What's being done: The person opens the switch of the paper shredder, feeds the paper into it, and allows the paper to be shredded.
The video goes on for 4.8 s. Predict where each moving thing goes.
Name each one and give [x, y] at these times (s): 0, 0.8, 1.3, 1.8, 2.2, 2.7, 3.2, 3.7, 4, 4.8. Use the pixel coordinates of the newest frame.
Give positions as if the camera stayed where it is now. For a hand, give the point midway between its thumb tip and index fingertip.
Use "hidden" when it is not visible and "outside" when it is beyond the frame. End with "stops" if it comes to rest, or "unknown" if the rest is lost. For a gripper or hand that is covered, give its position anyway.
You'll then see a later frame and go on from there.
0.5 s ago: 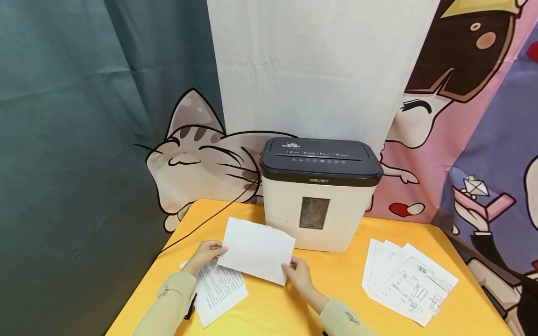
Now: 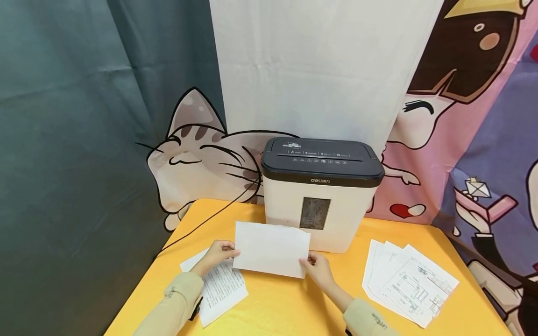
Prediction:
blank white paper sheet: [272, 249] [286, 249] [293, 241] [298, 234] [304, 231] [312, 207] [315, 180] [318, 145] [322, 134] [324, 132]
left hand: [238, 254] [249, 259] [258, 249] [261, 242] [262, 237] [266, 213] [268, 185] [269, 149] [273, 140] [280, 135]
right hand: [300, 262] [318, 260] [329, 253] [335, 242] [344, 239] [354, 218] [361, 191] [366, 156] [369, 142] [367, 137]

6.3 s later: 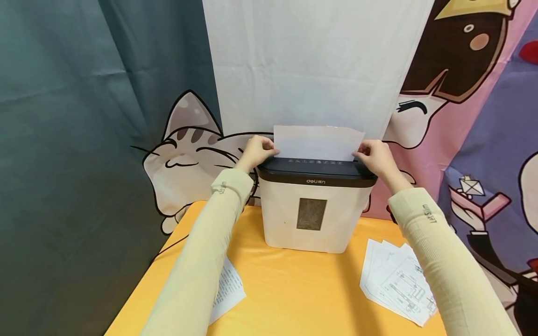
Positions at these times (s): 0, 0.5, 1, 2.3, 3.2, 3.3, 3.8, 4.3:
blank white paper sheet: [317, 143] [315, 144] [316, 145] [314, 155] hidden hidden hidden hidden
left hand: [276, 151] [275, 149] [276, 149] [281, 149] [274, 152] [271, 153] [251, 163] [237, 192]
right hand: [357, 155] [355, 156] [354, 156] [351, 157] [342, 157] [341, 158] [334, 164] [314, 195]

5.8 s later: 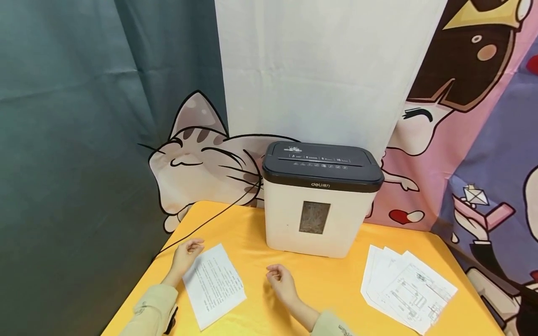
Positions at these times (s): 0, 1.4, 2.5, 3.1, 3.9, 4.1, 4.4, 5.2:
paper sheet with printed text: [213, 285] [217, 284] [236, 277] [251, 272] [273, 268] [277, 267] [287, 262] [305, 248]
left hand: [202, 245] [194, 262] [206, 268] [217, 266] [237, 266] [242, 268] [250, 267] [267, 259]
right hand: [267, 275] [242, 299] [250, 291] [270, 285] [296, 280] [304, 278] [316, 271] [335, 255]

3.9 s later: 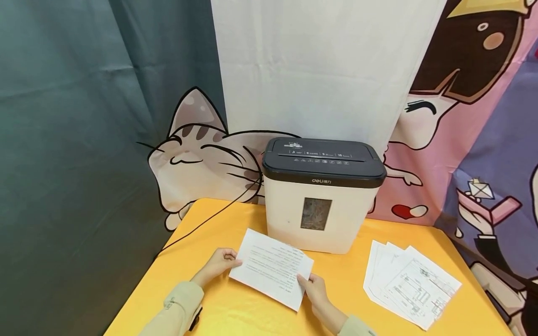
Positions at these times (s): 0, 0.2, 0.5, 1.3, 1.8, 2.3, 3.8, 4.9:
paper sheet with printed text: [272, 269] [277, 268] [287, 264] [303, 252] [308, 245] [310, 240] [320, 175] [330, 128]
left hand: [239, 264] [244, 266] [252, 265] [268, 256] [268, 247] [266, 243] [268, 181] [282, 128]
right hand: [298, 277] [306, 275] [318, 268] [337, 252] [343, 248] [352, 242] [370, 181] [376, 129]

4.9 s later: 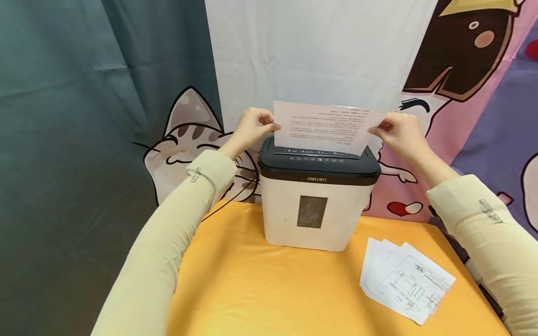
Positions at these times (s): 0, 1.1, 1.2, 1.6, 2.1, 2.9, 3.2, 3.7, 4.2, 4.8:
paper sheet with printed text: [324, 127] [318, 135] [318, 134] [316, 140] [316, 143] [315, 150] [314, 153] hidden hidden hidden
left hand: [277, 127] [277, 134] [278, 133] [276, 141] [276, 137] [276, 142] [278, 143] [277, 145] [275, 148] [276, 155]
right hand: [370, 127] [360, 133] [360, 134] [359, 140] [356, 148] [354, 148] [352, 150] [352, 151] [356, 154] [355, 163]

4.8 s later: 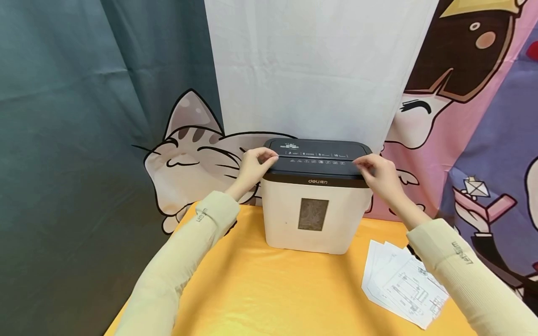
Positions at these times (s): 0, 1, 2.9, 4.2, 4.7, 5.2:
left hand: [277, 157] [290, 195] [383, 286] [379, 292] [374, 287] [359, 273]
right hand: [357, 165] [383, 203] [456, 303] [444, 303] [445, 297] [441, 277]

